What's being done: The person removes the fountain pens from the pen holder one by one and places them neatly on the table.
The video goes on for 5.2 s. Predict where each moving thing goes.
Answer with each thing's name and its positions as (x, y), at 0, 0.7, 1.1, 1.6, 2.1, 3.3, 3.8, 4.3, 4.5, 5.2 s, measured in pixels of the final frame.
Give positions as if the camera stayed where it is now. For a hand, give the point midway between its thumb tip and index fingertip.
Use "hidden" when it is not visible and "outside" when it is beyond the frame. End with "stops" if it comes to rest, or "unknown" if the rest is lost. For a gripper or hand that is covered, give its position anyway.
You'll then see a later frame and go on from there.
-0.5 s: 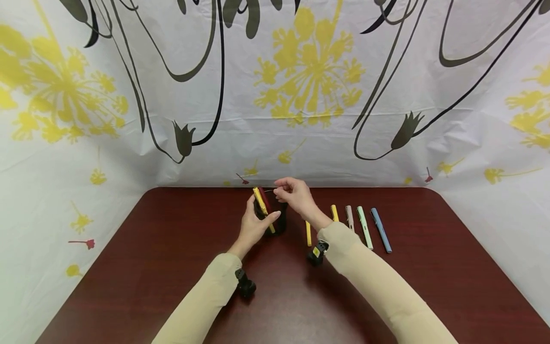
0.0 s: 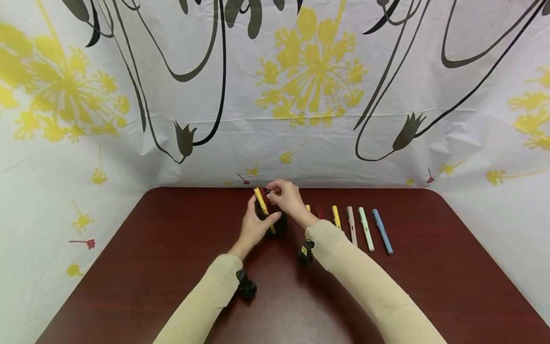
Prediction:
red fountain pen: (269, 205) (269, 205) (270, 205) (270, 204) (270, 203) (288, 179) (309, 183) (339, 198) (356, 201) (387, 213)
right hand: (272, 192) (269, 194) (267, 193) (267, 193) (268, 191) (301, 166) (325, 166) (356, 179) (372, 182) (396, 192)

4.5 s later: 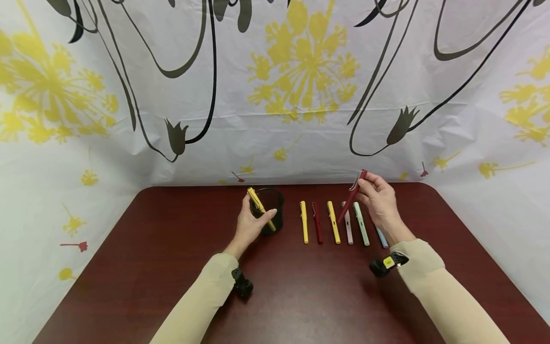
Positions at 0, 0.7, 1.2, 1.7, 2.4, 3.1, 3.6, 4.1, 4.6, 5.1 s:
red fountain pen: (351, 197) (382, 209) (391, 212) (396, 218) (397, 222) (395, 226) stops
right hand: (366, 178) (390, 187) (397, 191) (400, 199) (398, 201) (393, 208) stops

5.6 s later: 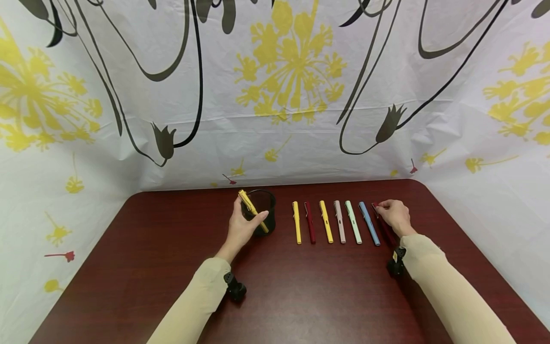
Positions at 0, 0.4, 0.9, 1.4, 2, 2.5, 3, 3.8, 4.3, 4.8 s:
right hand: (383, 207) (382, 207) (383, 207) (383, 207) (386, 204) (382, 193) (338, 186) (288, 188) (272, 188) (260, 189)

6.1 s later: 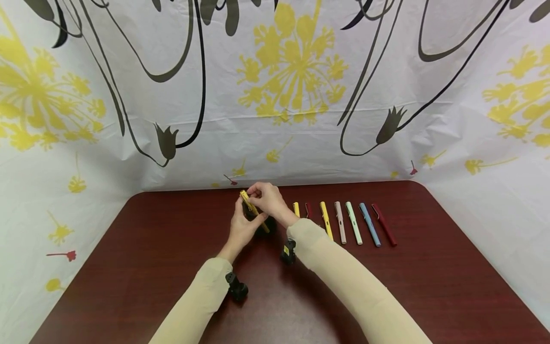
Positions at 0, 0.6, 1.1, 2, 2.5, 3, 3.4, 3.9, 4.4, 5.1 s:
yellow fountain pen: (255, 211) (255, 211) (256, 211) (257, 211) (257, 211) (257, 210) (257, 207) (255, 205) (258, 195) (283, 179)
right hand: (252, 197) (250, 198) (250, 199) (251, 199) (252, 199) (252, 196) (255, 194) (256, 191) (265, 181) (296, 164)

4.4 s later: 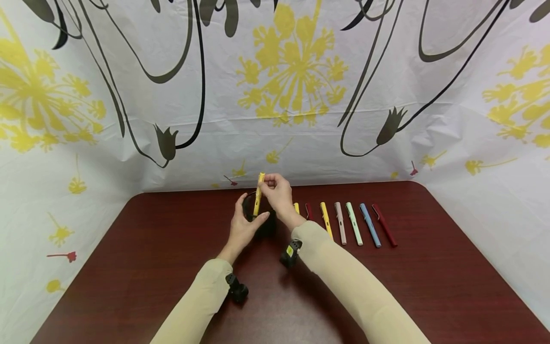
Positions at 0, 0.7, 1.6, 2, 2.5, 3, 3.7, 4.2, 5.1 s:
yellow fountain pen: (258, 196) (283, 180) (341, 189) (377, 202) (396, 212) (402, 214) (403, 220) (400, 221) (398, 224)
right hand: (265, 181) (296, 165) (355, 172) (388, 185) (404, 195) (407, 196) (406, 201) (401, 205) (395, 209)

